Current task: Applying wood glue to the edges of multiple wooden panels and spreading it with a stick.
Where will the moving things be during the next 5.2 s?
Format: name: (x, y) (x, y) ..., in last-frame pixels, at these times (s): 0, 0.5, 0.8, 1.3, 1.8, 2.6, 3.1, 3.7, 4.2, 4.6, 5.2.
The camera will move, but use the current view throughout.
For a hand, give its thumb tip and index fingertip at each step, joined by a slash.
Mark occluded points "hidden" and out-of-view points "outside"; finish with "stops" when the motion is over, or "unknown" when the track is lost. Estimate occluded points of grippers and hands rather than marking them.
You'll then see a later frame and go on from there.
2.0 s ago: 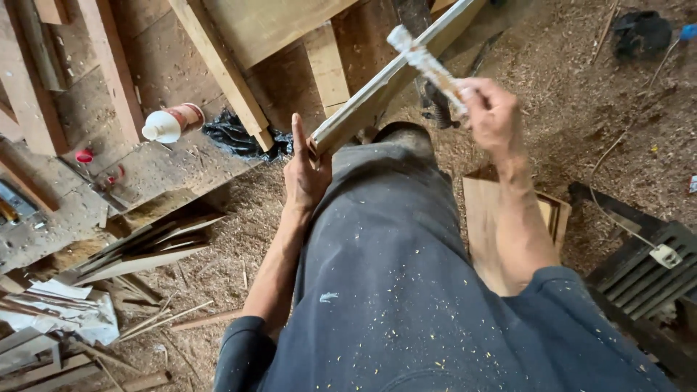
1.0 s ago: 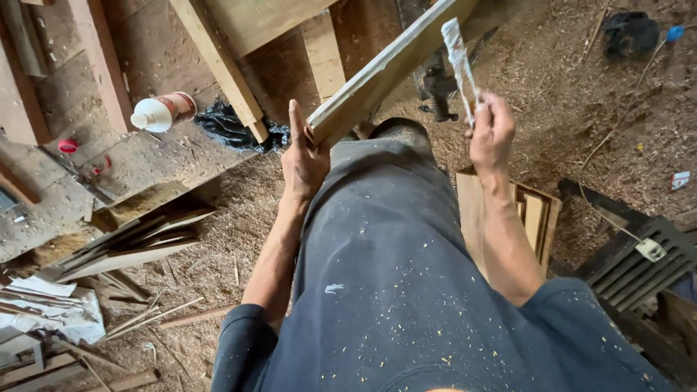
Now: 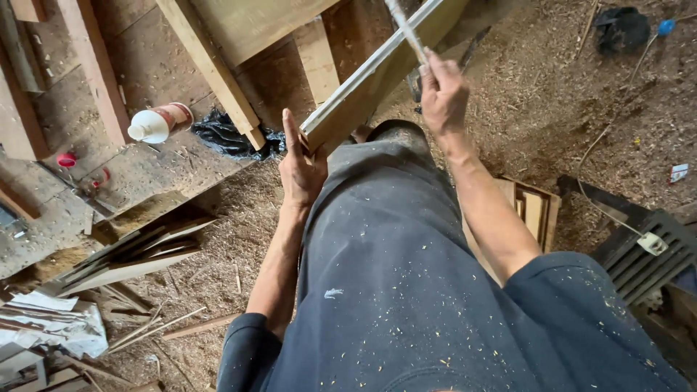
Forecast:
flat wooden glue spreader stick: (408, 33) (424, 57) (420, 56) (371, 93) (343, 107) (82, 143) (188, 212) (119, 246) (149, 173) (36, 184) (165, 155)
white glue bottle with red label: (161, 122) (161, 122) (161, 122) (161, 122) (161, 122) (78, 142) (165, 203) (136, 221) outside (39, 144) outside
shorter wooden panel: (383, 74) (383, 71) (382, 71) (382, 63) (363, 53) stops
left hand: (319, 150)/(283, 116) (321, 148)/(283, 115) (321, 149)/(283, 117) (325, 145)/(282, 113) (299, 117)/(270, 93) (109, 129)/(56, 131) (191, 201)/(155, 181) (179, 210)/(127, 188) (75, 223)/outside (16, 122)/(47, 113) outside
right hand: (427, 67)/(427, 50) (451, 83)/(453, 66) (451, 80)/(451, 63) (408, 107)/(408, 96) (379, 124)/(367, 114) (119, 140)/(100, 128) (206, 219)/(202, 202) (134, 246)/(121, 253) (156, 175)/(154, 162) (60, 194)/(44, 190) (176, 154)/(166, 155)

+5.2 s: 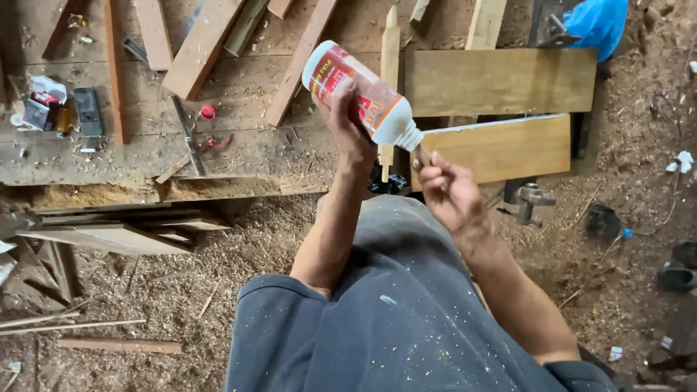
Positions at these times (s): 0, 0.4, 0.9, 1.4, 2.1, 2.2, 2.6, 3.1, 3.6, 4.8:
flat wooden glue spreader stick: (420, 154) (420, 166) (432, 165) (494, 165) (543, 155) (564, 144) (547, 84) (566, 71) (602, 57) (660, 77)
white glue bottle with red label: (360, 96) (342, 124) (338, 121) stops
longer wooden panel: (499, 82) (499, 82) (499, 82) (499, 82) (509, 88) (516, 74) (501, 61) (530, 53) (553, 46) (564, 43)
left hand: (351, 90)/(334, 80) (326, 111)/(337, 115) (319, 118)/(330, 119) (415, 162)/(407, 145) (422, 112)/(444, 94) (441, 104)/(451, 98) (429, 78)/(444, 68) (434, 73)/(443, 64) stops
right hand: (436, 157)/(419, 154) (468, 189)/(463, 185) (447, 211)/(440, 204) (496, 214)/(489, 198) (540, 193)/(535, 191) (565, 179)/(547, 177) (548, 118)/(559, 101) (566, 106)/(579, 89) (596, 91)/(613, 76) (667, 76)/(658, 92)

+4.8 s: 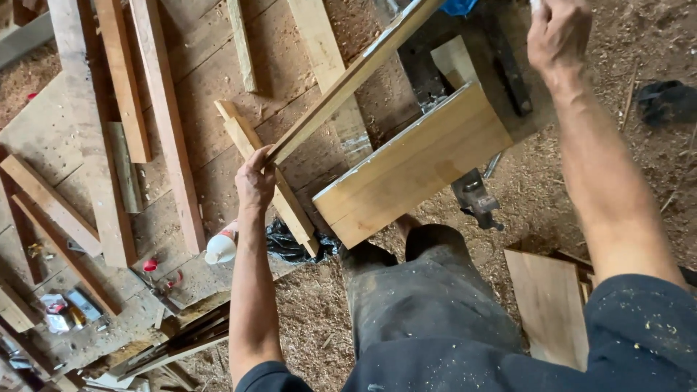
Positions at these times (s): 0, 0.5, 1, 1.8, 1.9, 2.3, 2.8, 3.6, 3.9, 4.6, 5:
flat wooden glue spreader stick: (536, 4) (521, 12) (515, 21) (333, 133) (384, 85) (358, 92) (374, 127) (291, 220) (246, 241) (220, 366) (232, 362)
white glue bottle with red label: (223, 245) (223, 245) (223, 245) (223, 245) (223, 245) (223, 245) (223, 245) (223, 245) (224, 235) (219, 307) (224, 311)
longer wooden panel: (365, 68) (371, 65) (364, 69) (351, 83) (343, 91) (322, 113) (302, 132) (352, 86) stops
left hand: (271, 161)/(272, 146) (272, 161)/(274, 146) (271, 160)/(272, 145) (273, 165)/(274, 148) (274, 168)/(274, 150) (274, 163)/(262, 152) (276, 158)/(265, 153) (271, 268)/(239, 275) (241, 230)/(210, 234) (238, 297)/(205, 284) (252, 302)/(209, 292)
right hand: outside/(546, 24) (524, 24)/outside (526, 13)/(516, 24) (366, 151)/(359, 156) (419, 112)/(404, 120) (359, 102)/(364, 84) (393, 150)/(392, 133) (319, 248)/(304, 232) (281, 258)/(272, 250) (232, 368)/(218, 357) (250, 370)/(246, 366)

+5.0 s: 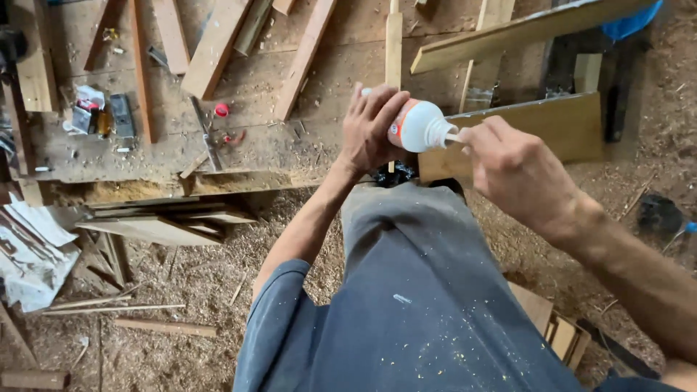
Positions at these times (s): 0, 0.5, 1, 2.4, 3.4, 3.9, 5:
flat wooden glue spreader stick: (453, 137) (440, 164) (458, 151) (495, 79) (453, 57) (445, 82) (564, 74)
white glue bottle with red label: (406, 121) (382, 118) (354, 108) (330, 92) stops
longer wooden panel: (539, 28) (539, 28) (539, 28) (442, 58) (431, 60) (449, 58) (446, 60)
left hand: (413, 136)/(406, 96) (389, 123)/(392, 107) (369, 114)/(344, 89) (423, 67)/(424, 53) stops
right hand: (471, 148)/(467, 144) (455, 170)/(440, 160) (519, 185)/(513, 176) (504, 107)/(506, 107) (455, 88)/(463, 74) (464, 119)/(456, 114) (570, 90)/(560, 90)

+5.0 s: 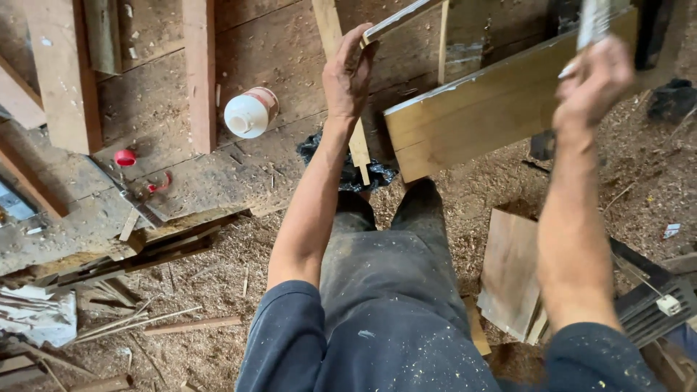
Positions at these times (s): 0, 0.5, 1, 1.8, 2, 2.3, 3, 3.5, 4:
flat wooden glue spreader stick: (594, 22) (613, 10) outside outside outside outside outside outside (519, 15)
longer wooden panel: (405, 16) outside outside outside outside outside outside outside outside
right hand: (604, 49)/(588, 49) (625, 33)/(615, 26) outside (676, 14)/outside (669, 20)/outside outside outside (555, 57)/(580, 30) (535, 79)/(548, 54)

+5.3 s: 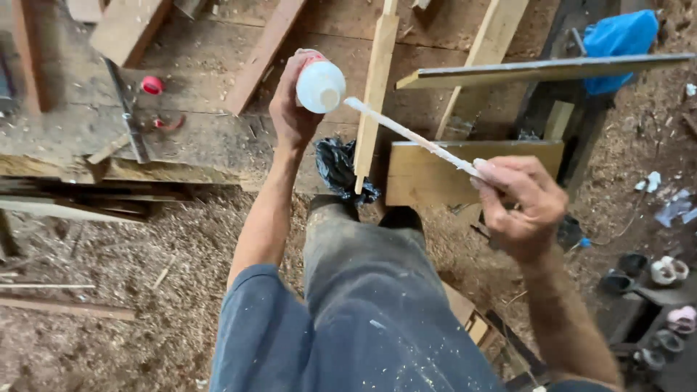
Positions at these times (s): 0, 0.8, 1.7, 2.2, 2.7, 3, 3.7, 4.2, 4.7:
flat wooden glue spreader stick: (414, 138) (464, 268) (442, 227) (428, 216) (427, 209) (428, 193) (477, 118) (459, 118) (455, 113)
white glue bottle with red label: (317, 81) (376, 171) (374, 179) (360, 146) (340, 127) (337, 133) (313, 115) stops
longer wooden panel: (550, 72) (550, 72) (550, 72) (550, 72) (550, 72) (550, 72) (550, 72) (426, 81) (427, 78)
left hand: (328, 85)/(308, 58) (377, 193)/(377, 148) (362, 168)/(362, 161) (350, 119)/(352, 117) (320, 106)/(330, 104) (316, 113)/(329, 120) (347, 155)/(345, 153) (403, 91)/(405, 70) (404, 86)/(408, 73)
right hand: (479, 175)/(483, 167) (465, 281)/(462, 266) (447, 232)/(446, 219) (432, 218)/(430, 216) (465, 242)/(454, 232) (474, 242)/(466, 232) (476, 165)/(485, 149) (462, 155)/(468, 143) (460, 154)/(459, 152)

